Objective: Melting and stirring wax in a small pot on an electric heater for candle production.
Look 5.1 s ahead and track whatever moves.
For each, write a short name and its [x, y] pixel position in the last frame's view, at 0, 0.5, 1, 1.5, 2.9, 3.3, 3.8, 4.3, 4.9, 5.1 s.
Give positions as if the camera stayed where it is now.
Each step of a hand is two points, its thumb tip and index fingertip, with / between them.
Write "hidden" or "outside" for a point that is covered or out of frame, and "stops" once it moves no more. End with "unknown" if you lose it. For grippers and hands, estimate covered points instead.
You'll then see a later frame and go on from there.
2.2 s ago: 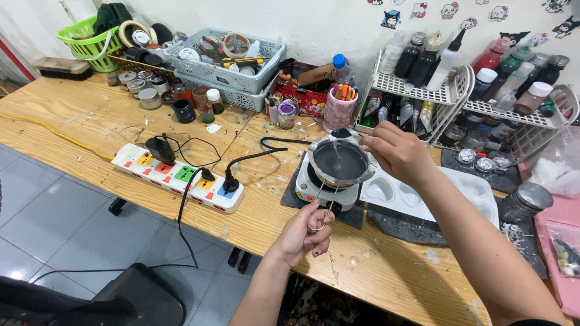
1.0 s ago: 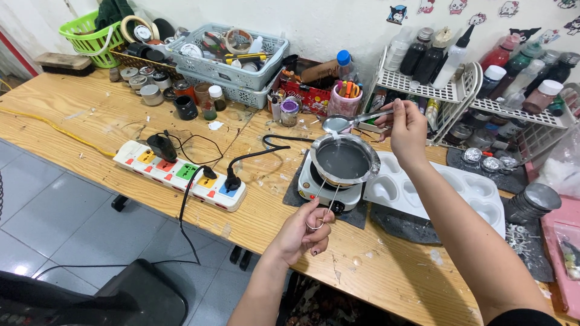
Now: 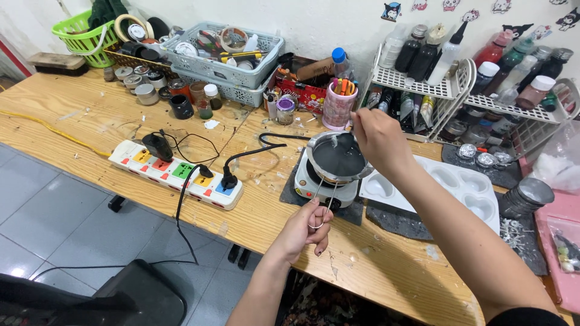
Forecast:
metal spoon: [353, 132] [328, 141] [353, 139] [370, 153] [348, 148] [354, 142] [355, 147] [345, 138] [368, 152] [366, 150]
left hand: [314, 197]/[326, 223] [314, 196]/[320, 223] [312, 196]/[319, 223] [309, 195]/[320, 221] [289, 194]/[298, 220] [290, 194]/[300, 220] [293, 198]/[304, 224] [290, 196]/[302, 219] [297, 199]/[318, 218] [306, 204]/[327, 221]
right hand: [352, 117]/[362, 123] [326, 137]/[333, 136] [364, 142]/[358, 137] [379, 149]/[378, 148] [359, 136]/[354, 140] [364, 132]/[363, 133] [365, 132]/[367, 138] [358, 142]/[349, 137] [376, 135]/[377, 142] [367, 124]/[379, 134]

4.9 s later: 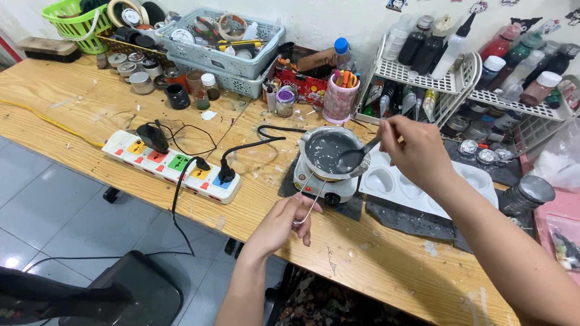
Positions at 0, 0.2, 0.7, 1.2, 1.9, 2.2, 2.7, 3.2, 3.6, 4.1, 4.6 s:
metal spoon: [371, 146] [368, 143] [342, 121] [317, 130] [366, 135] [374, 145] [365, 151] [353, 132] [370, 146] [357, 151] [353, 133]
left hand: [297, 193]/[318, 212] [306, 197]/[327, 215] [307, 206]/[315, 219] [306, 202]/[312, 220] [318, 192]/[335, 211] [325, 196]/[344, 213] [343, 200]/[367, 214] [345, 203]/[369, 214] [347, 203]/[370, 213] [350, 203]/[373, 211] [346, 203]/[369, 215]
right hand: [379, 128]/[380, 135] [370, 116]/[382, 127] [342, 89]/[351, 97] [319, 120]/[319, 118] [375, 134]/[377, 131] [378, 141]/[384, 142] [373, 139]/[371, 145] [368, 135]/[364, 131] [384, 133]/[384, 140] [366, 137]/[364, 147] [369, 136]/[363, 130]

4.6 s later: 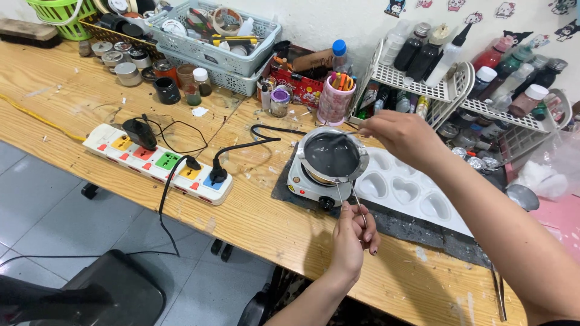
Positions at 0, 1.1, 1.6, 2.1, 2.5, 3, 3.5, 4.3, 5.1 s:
metal spoon: [353, 133] [366, 150] [374, 150] [372, 139] [370, 155] [373, 141] [368, 140] [367, 141] [350, 168]
left hand: [342, 203]/[365, 216] [335, 199]/[358, 213] [331, 197]/[353, 211] [330, 196]/[352, 211] [324, 194]/[345, 211] [318, 188]/[337, 204] [317, 189]/[338, 205] [327, 205]/[312, 203] [332, 208]/[318, 207]
right hand: [368, 137]/[363, 130] [376, 139]/[368, 147] [383, 142]/[378, 145] [398, 135]/[392, 134] [384, 145]/[372, 152] [390, 137]/[388, 136] [397, 134]/[385, 136] [400, 137]/[387, 137] [361, 185]/[362, 173]

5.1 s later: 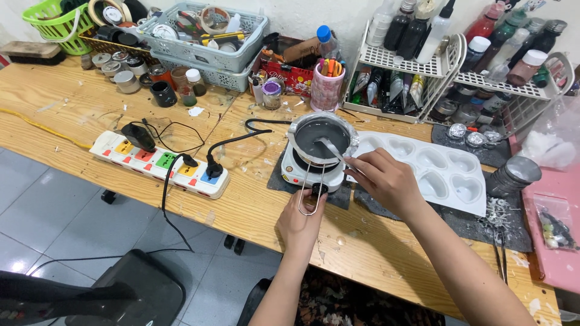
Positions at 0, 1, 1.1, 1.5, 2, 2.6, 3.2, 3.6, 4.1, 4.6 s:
metal spoon: [340, 157] [337, 154] [337, 154] [337, 154] [337, 154] [337, 154] [337, 154] [341, 155] [356, 140] [367, 143]
left hand: [325, 197]/[313, 198] [314, 207]/[311, 192] [314, 209]/[311, 191] [316, 211]/[313, 189] [317, 210]/[308, 190] [320, 210]/[312, 187] [320, 209]/[310, 189] [321, 211]/[288, 187] [318, 210]/[308, 189] [315, 210]/[308, 191]
right hand: [349, 173]/[347, 160] [329, 222]/[324, 190] [329, 224]/[323, 190] [328, 221]/[323, 190] [332, 223]/[322, 190] [332, 224]/[323, 189] [336, 213]/[337, 192] [348, 172]/[351, 141] [363, 155]/[361, 147] [383, 157]/[380, 153]

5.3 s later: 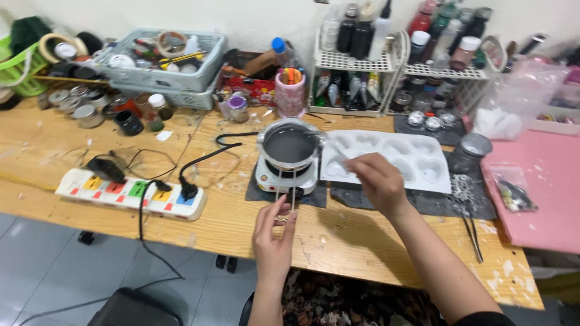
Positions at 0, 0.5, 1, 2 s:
metal spoon: [338, 152] [362, 151] [432, 213] [404, 220]
left hand: [296, 216]/[287, 198] [297, 215]/[288, 197] [306, 218]/[278, 194] [323, 247]/[315, 243]
right hand: [361, 163]/[356, 159] [397, 168]/[389, 161] [456, 233]/[449, 226] [422, 266]/[421, 252]

